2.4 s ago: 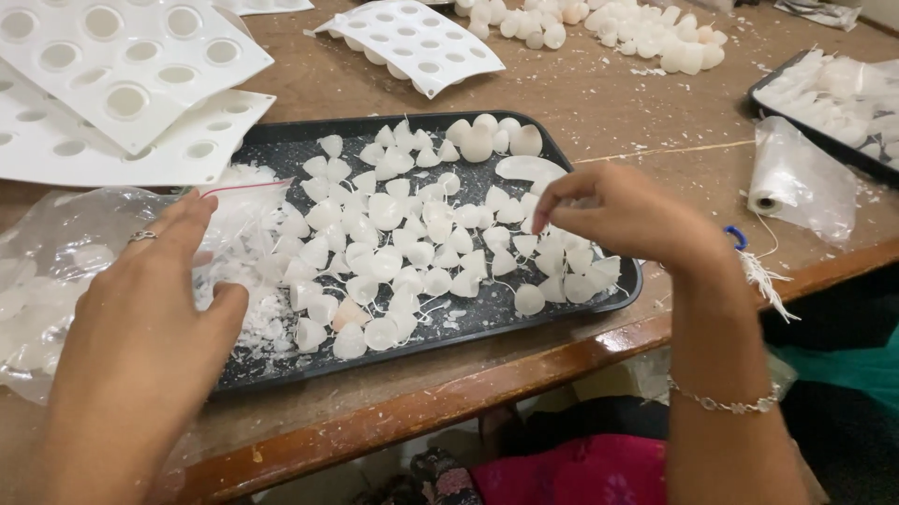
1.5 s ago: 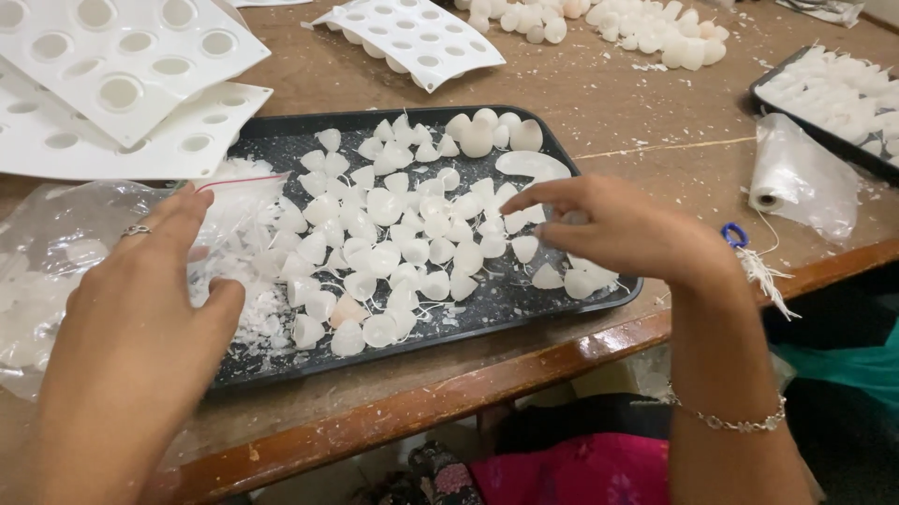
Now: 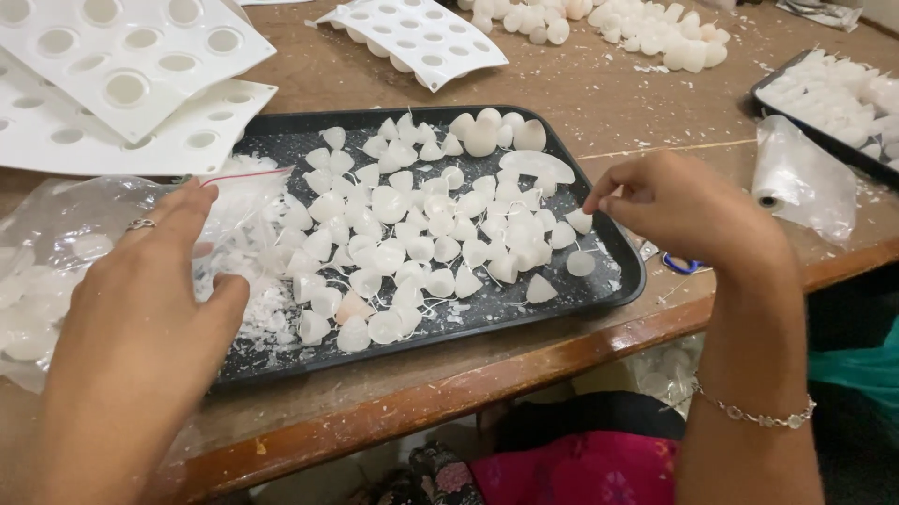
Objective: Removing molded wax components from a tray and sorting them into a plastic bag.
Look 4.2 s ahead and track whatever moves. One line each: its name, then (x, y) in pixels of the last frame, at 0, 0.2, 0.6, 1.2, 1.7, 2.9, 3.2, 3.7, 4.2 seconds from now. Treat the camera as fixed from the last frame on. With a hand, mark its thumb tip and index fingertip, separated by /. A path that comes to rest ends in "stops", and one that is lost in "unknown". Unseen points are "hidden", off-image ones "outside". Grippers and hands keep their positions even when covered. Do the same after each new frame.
clear plastic zip bag: (81, 255) (80, 257) (81, 257) (78, 255) (73, 256) (44, 285) (31, 281) (101, 220) (84, 207)
small handful of white wax cones: hidden hidden hidden hidden hidden (383, 165) (234, 218) (137, 247) hidden
left hand: (226, 279)/(193, 189) (226, 280)/(193, 189) (226, 281)/(187, 190) (224, 280)/(189, 190) (224, 282)/(189, 191) (231, 291)/(181, 156) (215, 291)/(166, 158) (152, 267)/(36, 122) (192, 240)/(6, 100)
right hand: (608, 206)/(587, 202) (596, 224)/(587, 214) (572, 218)/(547, 194) (535, 216)/(508, 193) (550, 195)/(517, 192) (407, 123)/(365, 126) (261, 149)/(198, 172) (245, 162)/(227, 147) (403, 235)/(396, 222)

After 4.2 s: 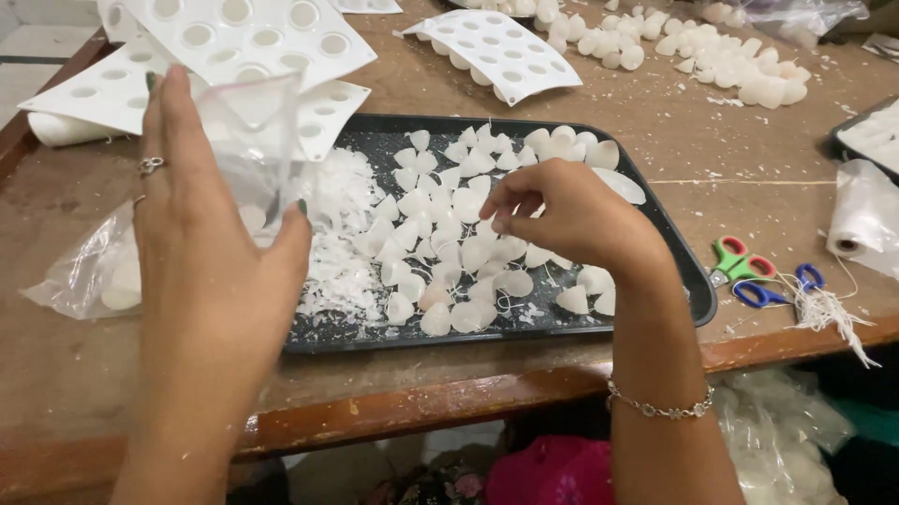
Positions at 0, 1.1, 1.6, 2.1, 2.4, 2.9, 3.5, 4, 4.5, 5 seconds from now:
clear plastic zip bag: (232, 182) (178, 235) stops
bunch of white wax cones with wicks: hidden (387, 223) (322, 207) (353, 231) (351, 231) (356, 226) (364, 226) (323, 217) (320, 215) (302, 229)
left hand: (319, 220)/(199, 85) (355, 194)/(388, 181) (306, 186)/(314, 159) (344, 196)/(369, 182) (320, 195)/(348, 178) (336, 191)/(365, 173) (321, 190)/(370, 176) (296, 185)/(325, 165) (295, 182)/(313, 166) (284, 178)/(285, 162)
right hand: (491, 236)/(483, 223) (457, 209)/(450, 187) (459, 223)/(456, 196) (418, 205)/(414, 181) (417, 209)/(420, 179) (452, 209)/(431, 178) (401, 189)/(405, 166) (425, 220)/(433, 206) (348, 206)/(346, 186) (387, 259)/(382, 232)

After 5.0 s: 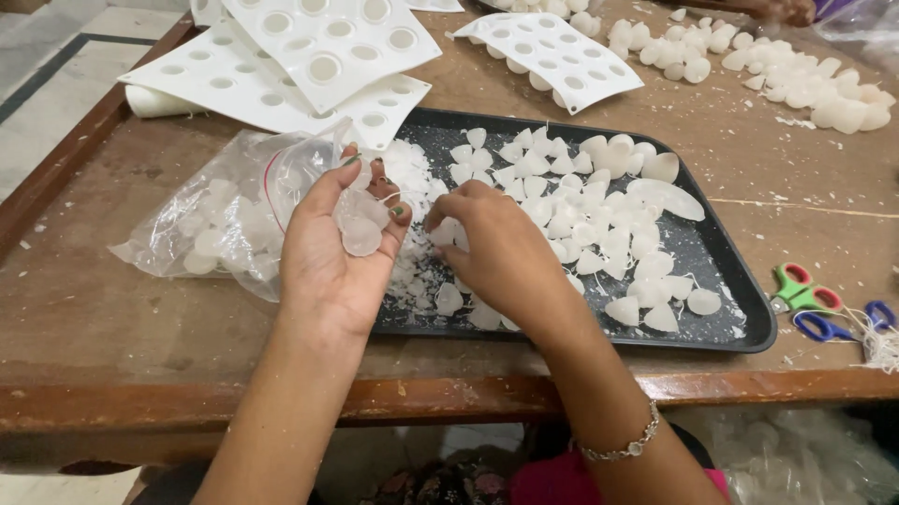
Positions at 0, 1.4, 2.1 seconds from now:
bunch of white wax cones with wicks: (361, 219) (384, 217) (390, 215)
left hand: (351, 168)/(351, 152) (374, 174)/(383, 154) (373, 171)/(384, 152)
right hand: (438, 255)/(436, 228) (464, 225)/(459, 208) (466, 209)/(448, 188)

